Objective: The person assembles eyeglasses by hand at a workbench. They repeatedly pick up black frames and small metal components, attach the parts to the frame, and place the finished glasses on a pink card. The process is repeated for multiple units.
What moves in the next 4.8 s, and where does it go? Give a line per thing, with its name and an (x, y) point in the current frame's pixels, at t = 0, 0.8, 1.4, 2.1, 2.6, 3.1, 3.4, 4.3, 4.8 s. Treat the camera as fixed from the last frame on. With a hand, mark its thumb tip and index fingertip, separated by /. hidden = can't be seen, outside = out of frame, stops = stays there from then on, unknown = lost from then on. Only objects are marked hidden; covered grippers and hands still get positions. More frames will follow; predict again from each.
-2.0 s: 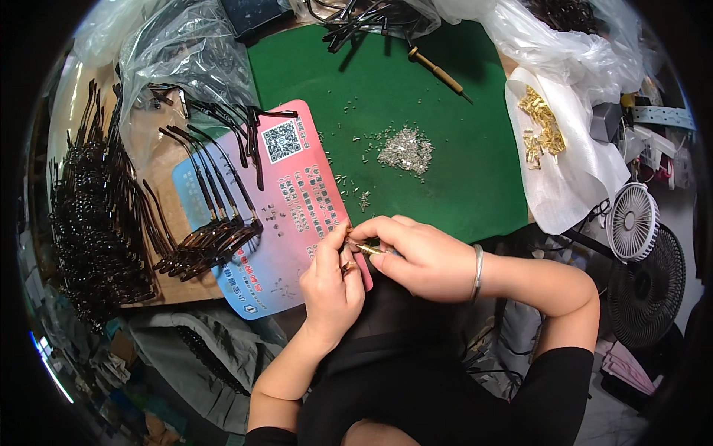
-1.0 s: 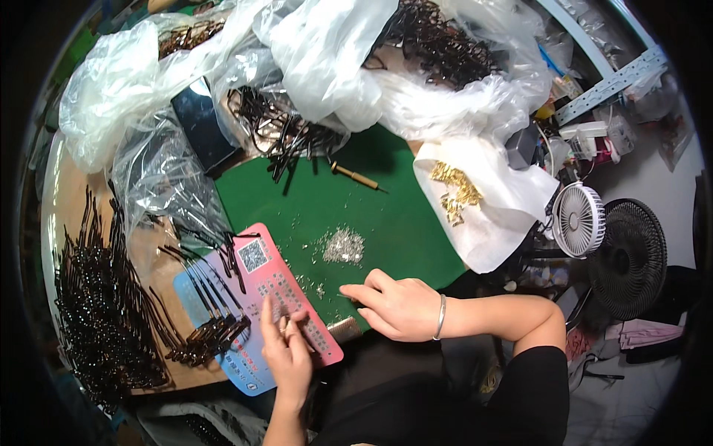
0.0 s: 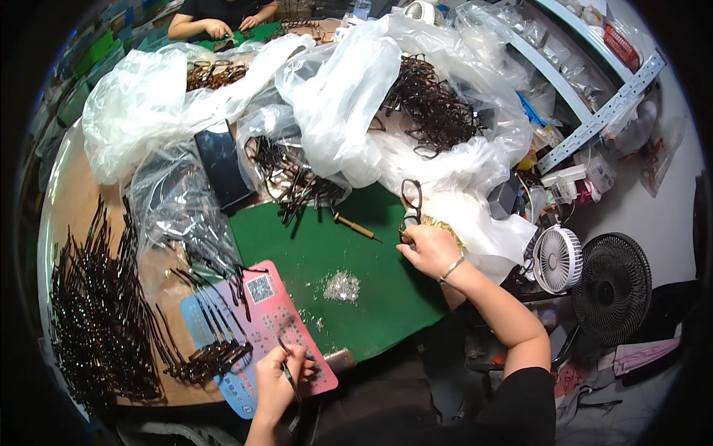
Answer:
small brass screwdriver with blue cap: hidden hidden (356, 365) (350, 356) (355, 340) (360, 324) (360, 331) (345, 341) (338, 337)
dark eyeglass frame front: (411, 209) (392, 244) (324, 369) (309, 382) (309, 384) (319, 379) (317, 378) (322, 385) (323, 384)
dark eyeglass temple arm: (286, 368) (249, 365) (250, 365) (236, 362) (256, 382) (282, 377) (281, 379) (268, 361) (264, 354)
dark eyeglass temple arm: (296, 399) (292, 386) (302, 387) (292, 384) (298, 383) (312, 377) (310, 376) (314, 391) (316, 389)
left hand: (298, 346)/(301, 348) (282, 349)/(278, 344) (287, 345)/(285, 341) (275, 345)/(274, 343) (281, 349)/(280, 345) (299, 344)/(299, 338) (300, 345)/(300, 339) stops
right hand: (400, 245)/(411, 239) (417, 267)/(421, 259) (350, 377)/(348, 365) (349, 372)/(341, 357) (351, 356)/(331, 334) (361, 339)/(341, 324) (362, 342)/(337, 329) (342, 357)/(320, 347) (343, 346)/(318, 338)

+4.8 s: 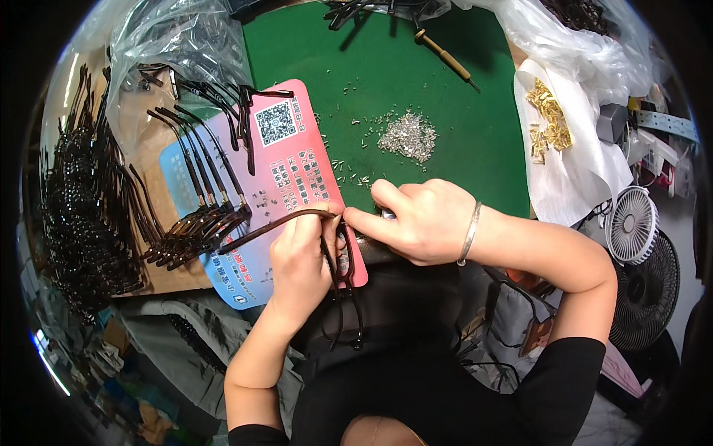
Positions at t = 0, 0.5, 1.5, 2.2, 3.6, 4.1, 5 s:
small brass screwdriver with blue cap: (385, 214) (382, 209) (416, 194) (426, 202) (391, 253) (387, 250) (410, 219)
dark eyeglass frame front: (348, 281) (348, 279) (318, 203) (311, 199) (316, 199) (321, 198) hidden
dark eyeglass temple arm: (271, 225) (276, 213) (244, 174) (221, 148) (238, 152) (264, 139) hidden
dark eyeglass temple arm: (336, 288) (336, 286) hidden (301, 354) (329, 335) (331, 320) hidden
stack of assembled dark eyeglasses: (197, 230) (197, 230) (197, 230) (197, 230) (197, 230) (197, 230) (181, 248)
left hand: (333, 217)/(335, 210) (334, 215)/(334, 207) (295, 251)/(281, 240) (346, 269)/(345, 262) (345, 268)/(339, 265) (348, 264)/(342, 267) (261, 242)/(227, 211)
right hand: (388, 228)/(355, 209) (381, 227)/(361, 208) (409, 211)/(383, 181) (407, 218)/(384, 191) (395, 267)/(358, 256) (390, 267)/(368, 251) (413, 230)/(398, 207)

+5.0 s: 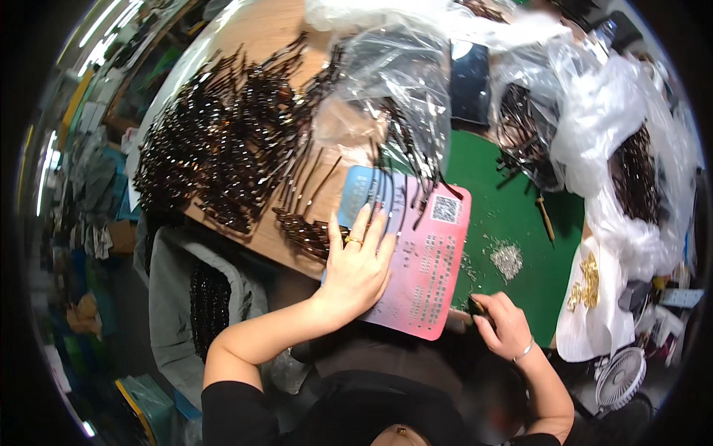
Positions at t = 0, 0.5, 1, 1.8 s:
stack of assembled dark eyeglasses: (312, 234) (281, 283) (232, 197) hidden
left hand: (385, 272)/(384, 238) (263, 289)/(262, 262) (242, 212)/(241, 183) (389, 141)/(380, 130)

